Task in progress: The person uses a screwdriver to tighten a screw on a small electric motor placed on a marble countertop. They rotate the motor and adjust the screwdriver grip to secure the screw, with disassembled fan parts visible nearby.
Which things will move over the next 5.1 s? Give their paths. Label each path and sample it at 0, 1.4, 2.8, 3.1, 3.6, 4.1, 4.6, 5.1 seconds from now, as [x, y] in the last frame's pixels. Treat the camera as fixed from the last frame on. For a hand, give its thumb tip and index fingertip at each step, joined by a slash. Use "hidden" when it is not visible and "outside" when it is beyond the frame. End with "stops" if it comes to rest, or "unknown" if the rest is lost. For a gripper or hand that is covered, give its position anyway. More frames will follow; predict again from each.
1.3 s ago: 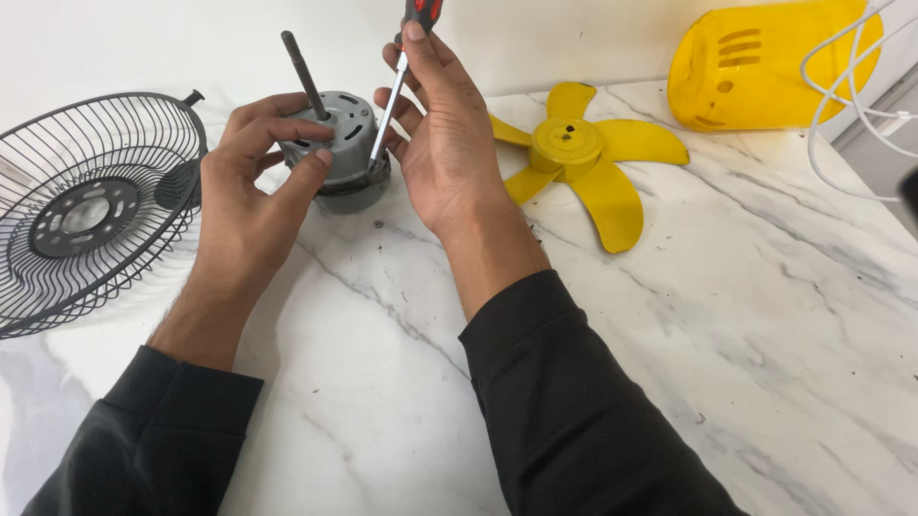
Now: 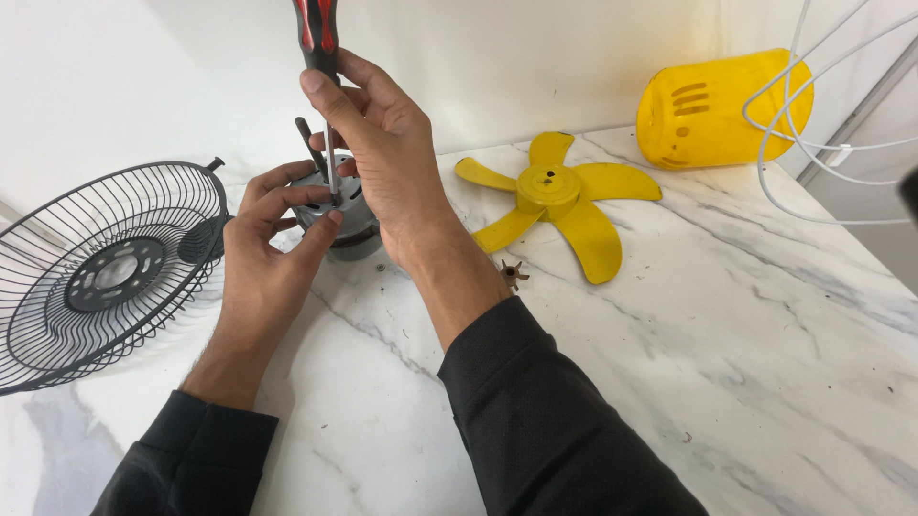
red and black screwdriver: [323, 69] [317, 73] [311, 98] [298, 103] [300, 113] [302, 121] [297, 120] [307, 163]
left hand: [335, 220]/[336, 198] [330, 216]/[330, 201] [342, 208]/[334, 213] [342, 203]/[326, 215] [327, 210]/[335, 203] [337, 211]/[328, 213] [327, 218]/[331, 212] [324, 216]/[326, 210]
right hand: [310, 87]/[310, 63] [301, 85]/[308, 60] [284, 119]/[294, 93] [280, 132]/[296, 102] [287, 137]/[293, 122] [292, 146]/[305, 125] [289, 147]/[297, 137] [287, 140]/[290, 132]

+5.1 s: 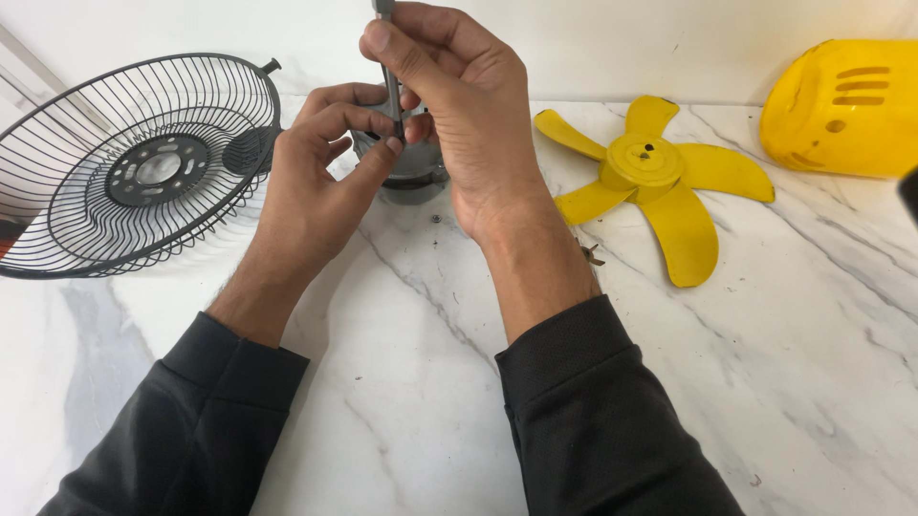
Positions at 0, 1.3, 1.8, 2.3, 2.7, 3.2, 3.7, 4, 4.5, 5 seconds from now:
red and black screwdriver: [390, 79] [469, 68] [475, 67] [474, 68] [494, 69] [482, 69] [483, 71] [478, 68] [478, 75] [471, 71]
gray electric motor: [404, 158] [404, 141] stops
left hand: [394, 148]/[397, 141] [377, 146]/[385, 141] [375, 138]/[374, 131] [371, 130]/[371, 125] [358, 131]/[364, 123] [353, 119]/[364, 104] [358, 118]/[367, 103] [343, 124]/[368, 116] [358, 119]/[357, 108] [350, 126]/[348, 114]
right hand: [375, 44]/[376, 36] [428, 75]/[457, 87] [396, 101]/[444, 112] [403, 91]/[442, 115] [422, 80]/[458, 114] [418, 82]/[446, 118] [414, 92]/[452, 122] [412, 95]/[452, 119] [414, 94]/[450, 120] [414, 90]/[445, 122]

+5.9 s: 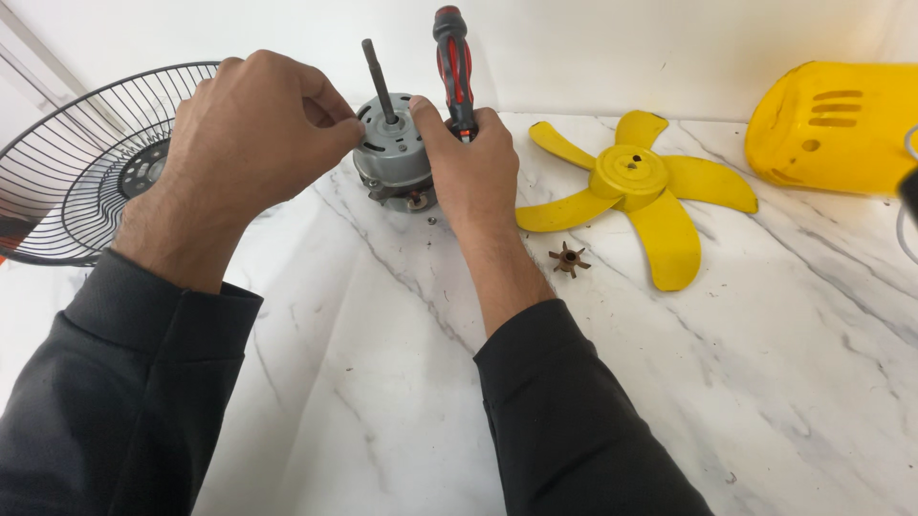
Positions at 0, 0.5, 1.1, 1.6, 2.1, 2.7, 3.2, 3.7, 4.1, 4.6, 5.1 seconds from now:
left hand: [339, 133]/[329, 118] [344, 130]/[343, 112] [340, 140]/[346, 128] [343, 137]/[349, 123] [349, 120]/[335, 115] [359, 119]/[342, 109] [355, 118]/[333, 113] [353, 125]/[339, 118] [350, 131]/[348, 113] [344, 132]/[356, 114] [340, 128]/[350, 116]

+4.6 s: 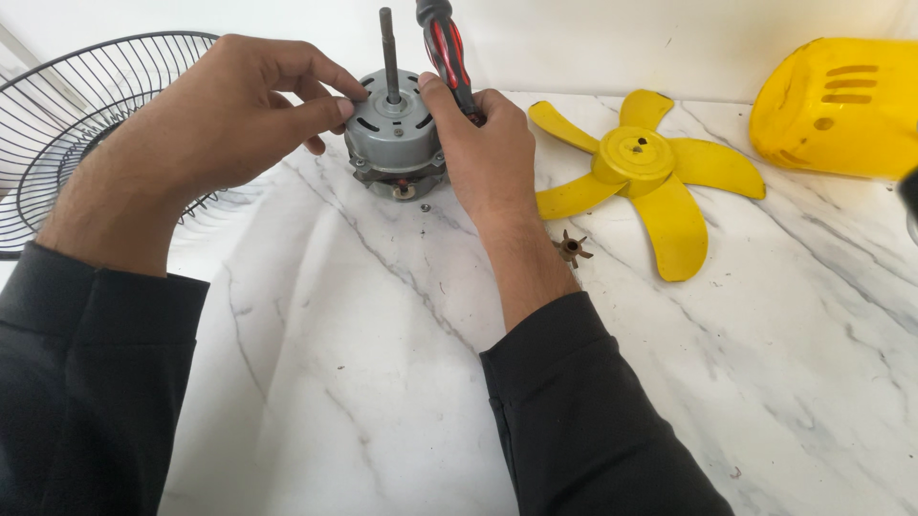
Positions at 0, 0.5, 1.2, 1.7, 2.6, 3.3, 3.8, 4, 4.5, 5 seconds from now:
red and black screwdriver: [453, 72] [451, 73] [448, 73] [444, 71] [452, 65] outside outside outside outside [407, 27]
gray electric motor: [396, 132] [394, 133] [390, 131] [392, 130] [395, 127] [387, 130] [385, 137] [385, 142] [381, 146] [392, 151]
left hand: [336, 112]/[348, 93] [331, 107]/[342, 94] [337, 93]/[335, 81] [342, 92]/[319, 80] [354, 99]/[339, 91] [351, 88]/[349, 89] [365, 113]/[357, 113] [369, 127]/[361, 122] [361, 128]/[376, 127] [390, 143]/[385, 131]
right hand: [425, 79]/[444, 129] [424, 82]/[443, 133] [418, 85]/[442, 132] [418, 83]/[444, 130] [418, 83]/[455, 120] outside outside outside outside outside

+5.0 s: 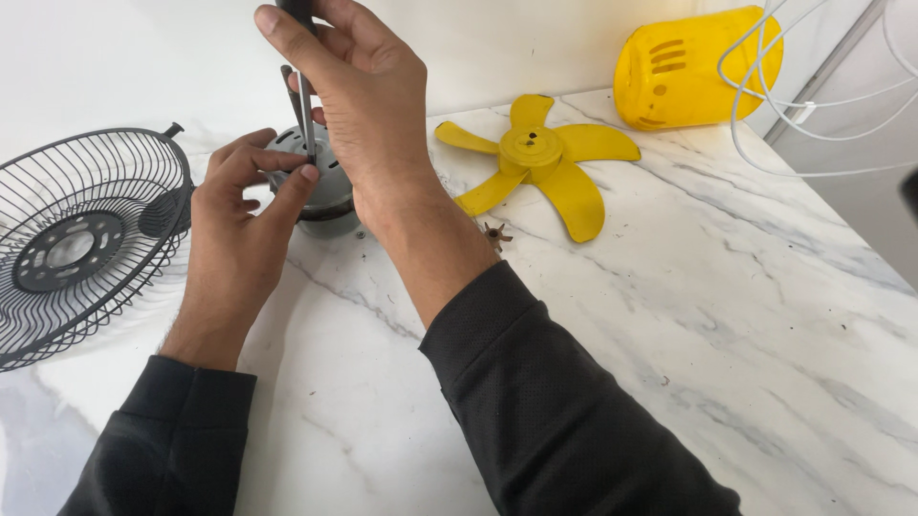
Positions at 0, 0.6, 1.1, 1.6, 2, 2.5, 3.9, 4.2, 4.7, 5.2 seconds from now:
red and black screwdriver: [301, 79] [318, 88] [311, 77] [308, 85] [281, 18] [277, 32] [285, 75] [292, 72] [281, 13] [273, 20]
left hand: [312, 174]/[306, 166] [323, 176]/[309, 176] [339, 188]/[319, 168] [342, 182]/[322, 166] [337, 175]/[321, 162] [328, 178]/[314, 172] [330, 170]/[333, 158] [314, 182]/[326, 169] [330, 173]/[325, 174] [332, 171]/[318, 161]
right hand: [264, 28]/[276, 15] [268, 19]/[288, 24] [263, 22]/[276, 8] [262, 33]/[274, 19] [243, 39]/[265, 12] [236, 51]/[283, 36] [257, 38]/[268, 19] [275, 27]/[294, 13] [269, 32]/[273, 1] [241, 33]/[254, 25]

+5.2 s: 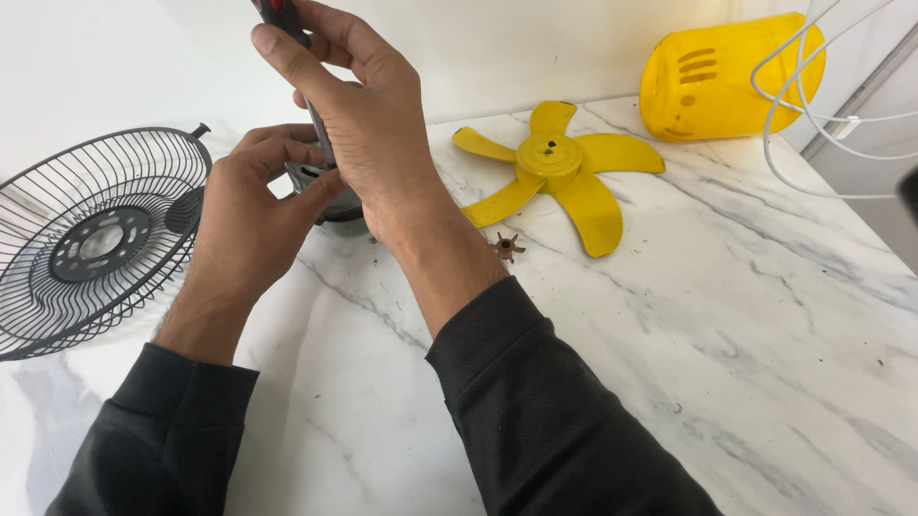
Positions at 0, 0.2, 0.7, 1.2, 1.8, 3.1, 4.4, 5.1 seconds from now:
red and black screwdriver: [288, 29] [311, 91] [297, 31] [311, 32] [311, 96] [306, 104] [318, 94] [333, 95]
right hand: [254, 43]/[271, 33] [273, 34]/[299, 25] [268, 46]/[286, 45] [273, 37]/[295, 37] [274, 37]/[295, 33] [263, 56]/[294, 42] [291, 33]/[299, 40] [295, 29]/[306, 68]

